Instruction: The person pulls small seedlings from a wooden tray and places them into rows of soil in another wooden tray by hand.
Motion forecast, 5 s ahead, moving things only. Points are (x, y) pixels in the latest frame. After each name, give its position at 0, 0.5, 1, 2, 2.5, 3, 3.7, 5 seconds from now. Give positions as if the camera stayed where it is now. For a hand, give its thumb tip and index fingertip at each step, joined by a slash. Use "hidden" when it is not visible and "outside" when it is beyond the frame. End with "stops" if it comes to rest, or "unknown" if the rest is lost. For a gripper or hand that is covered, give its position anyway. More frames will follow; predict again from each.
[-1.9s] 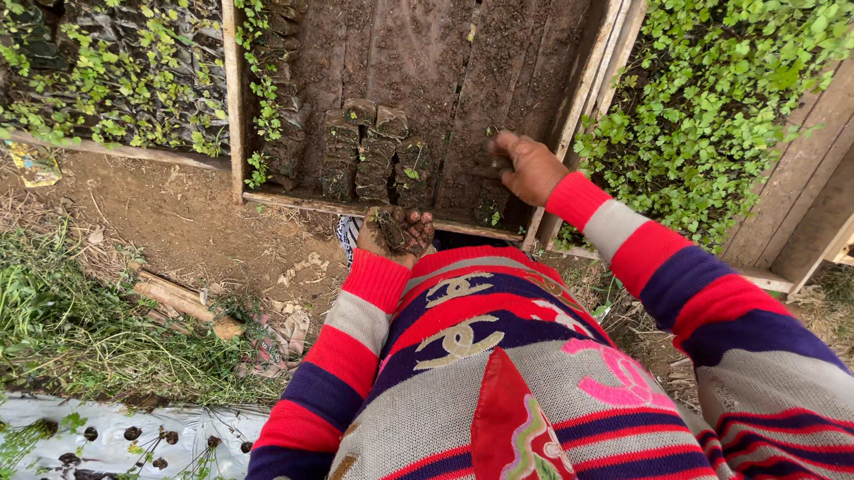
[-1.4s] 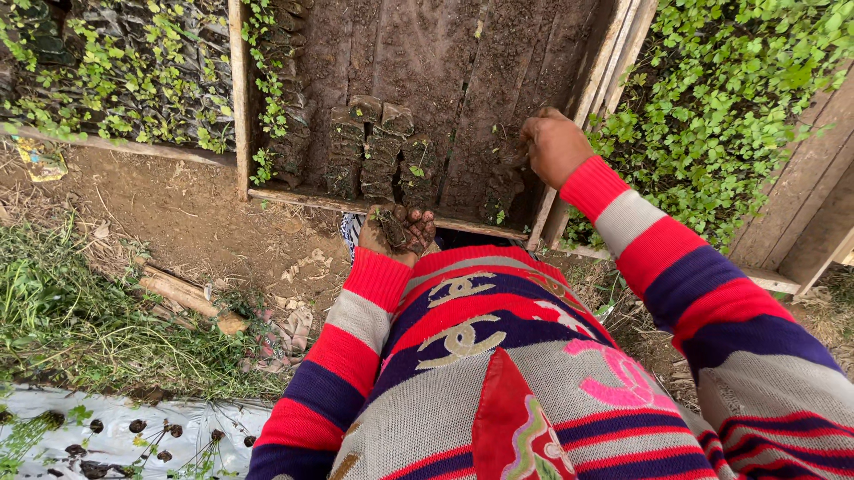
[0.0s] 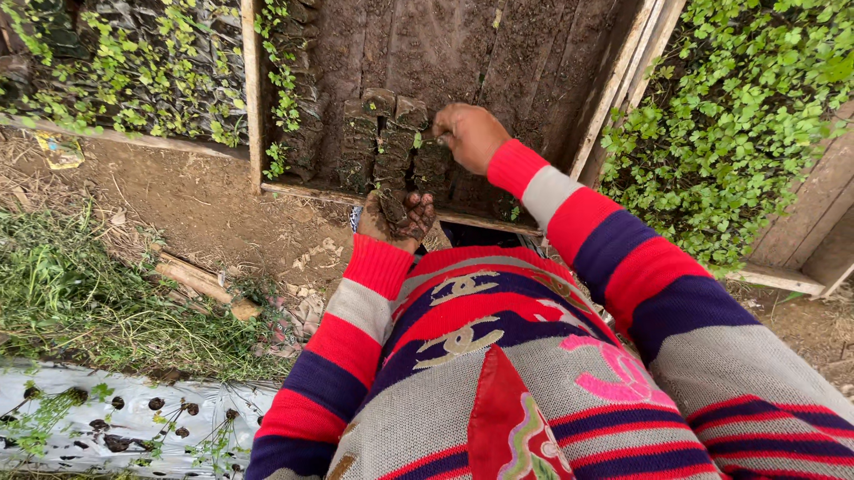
small soil plug with sprout: (392, 207) (408, 196) (434, 183) outside outside outside hidden hidden
left hand: (379, 196)/(405, 198) (398, 184)/(426, 182) (424, 159)/(438, 172) (315, 189)/(345, 180) (288, 179)/(313, 174) (267, 149)/(296, 150) (204, 229)/(210, 237) (103, 313)/(47, 287)
right hand: (436, 144)/(433, 139) (513, 216)/(506, 217) (534, 221)/(526, 218) (375, 3)/outside outside outside (424, 51)/(424, 58) (328, 197)/(351, 188)

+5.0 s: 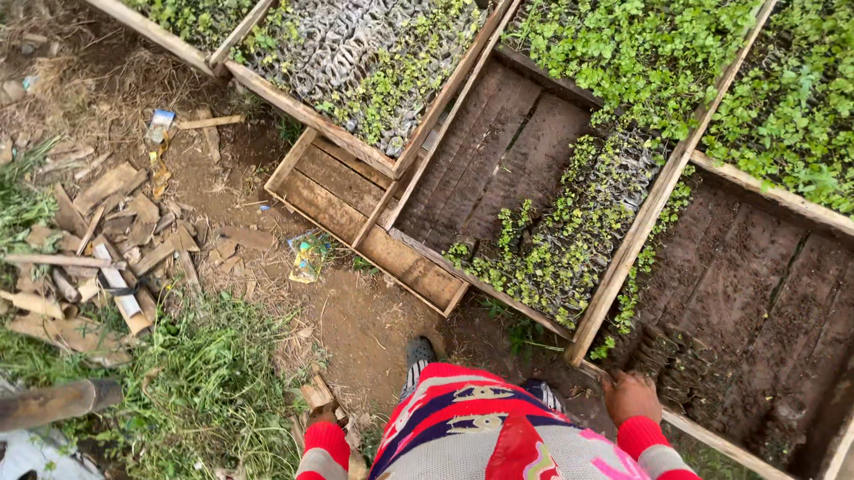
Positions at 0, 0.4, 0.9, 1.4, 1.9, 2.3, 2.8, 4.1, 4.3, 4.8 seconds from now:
left hand: (331, 410)/(315, 370) (316, 345)/(313, 346) (380, 299)/(385, 303) (431, 262)/(433, 263) (406, 291)/(409, 293) (408, 283)/(411, 286) (446, 275)/(447, 280) (446, 283)/(451, 284) (447, 279)/(451, 281) (447, 270)/(452, 272)
right hand: (601, 383)/(614, 383) (599, 384)/(606, 386) (600, 390)/(604, 388) (539, 103)/(539, 110) (524, 62)/(525, 54) (527, 67)/(526, 56) (449, 147)/(432, 139) (530, 58)/(531, 59) (528, 72)/(536, 65) (522, 69)/(531, 65)

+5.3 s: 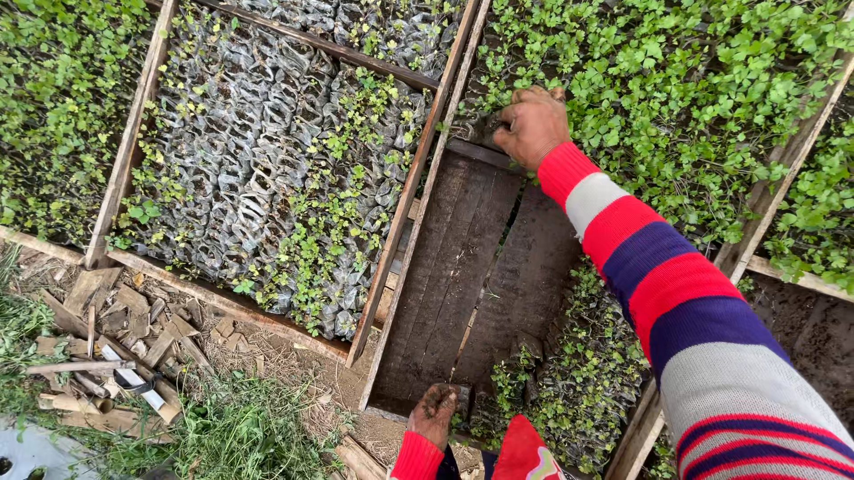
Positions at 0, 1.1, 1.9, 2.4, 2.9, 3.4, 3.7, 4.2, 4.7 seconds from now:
bunch of sparse-leaved seedling plugs: (491, 127) (455, 300) (440, 309) (429, 308) (420, 309) (466, 413) outside (459, 428) (529, 449)
bunch of leafy seedling plugs: hidden hidden (516, 94) (505, 104) (501, 147) (525, 414) outside outside outside
left hand: (453, 400)/(459, 397) (436, 300)/(461, 293) (421, 307)/(444, 295) (413, 306)/(445, 290) (402, 306)/(424, 281) (464, 408)/(509, 382) outside (442, 421)/(468, 414) (502, 432)/(528, 430)
right hand: (498, 138)/(504, 131) (518, 133)/(494, 121) (497, 133)/(512, 86) (495, 130)/(510, 89) (492, 179)/(486, 143) (578, 420)/(513, 419) outside outside outside

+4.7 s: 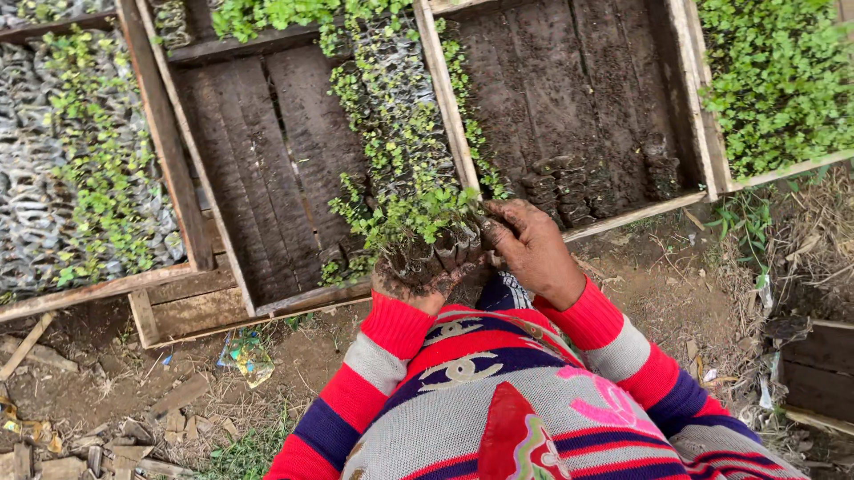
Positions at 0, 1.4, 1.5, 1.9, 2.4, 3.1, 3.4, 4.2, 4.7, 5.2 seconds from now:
bunch of sparse-leaved seedling plugs: (404, 253) (578, 195) (586, 190) (616, 186) (712, 114) (776, 57) (804, 37) (790, 33) (781, 29) (751, 42)
bunch of leafy seedling plugs: (454, 235) (650, 176) (661, 178) (685, 171) (804, 86) (841, 32) outside outside outside outside
left hand: (378, 256)/(394, 240) (569, 204)/(592, 196) (577, 199)/(601, 192) (606, 181)/(629, 174) (703, 108)/(722, 100) (768, 32)/(796, 35) (793, 7)/(829, 12) (767, 21)/(789, 23) (763, 18)/(779, 20) (735, 36)/(753, 28)
right hand: (486, 225)/(484, 209) (642, 210)/(663, 175) (649, 211)/(669, 178) (670, 204)/(676, 183) (850, 78)/(844, 51) outside/(847, 22) outside/(841, 21) outside outside outside/(797, 3)

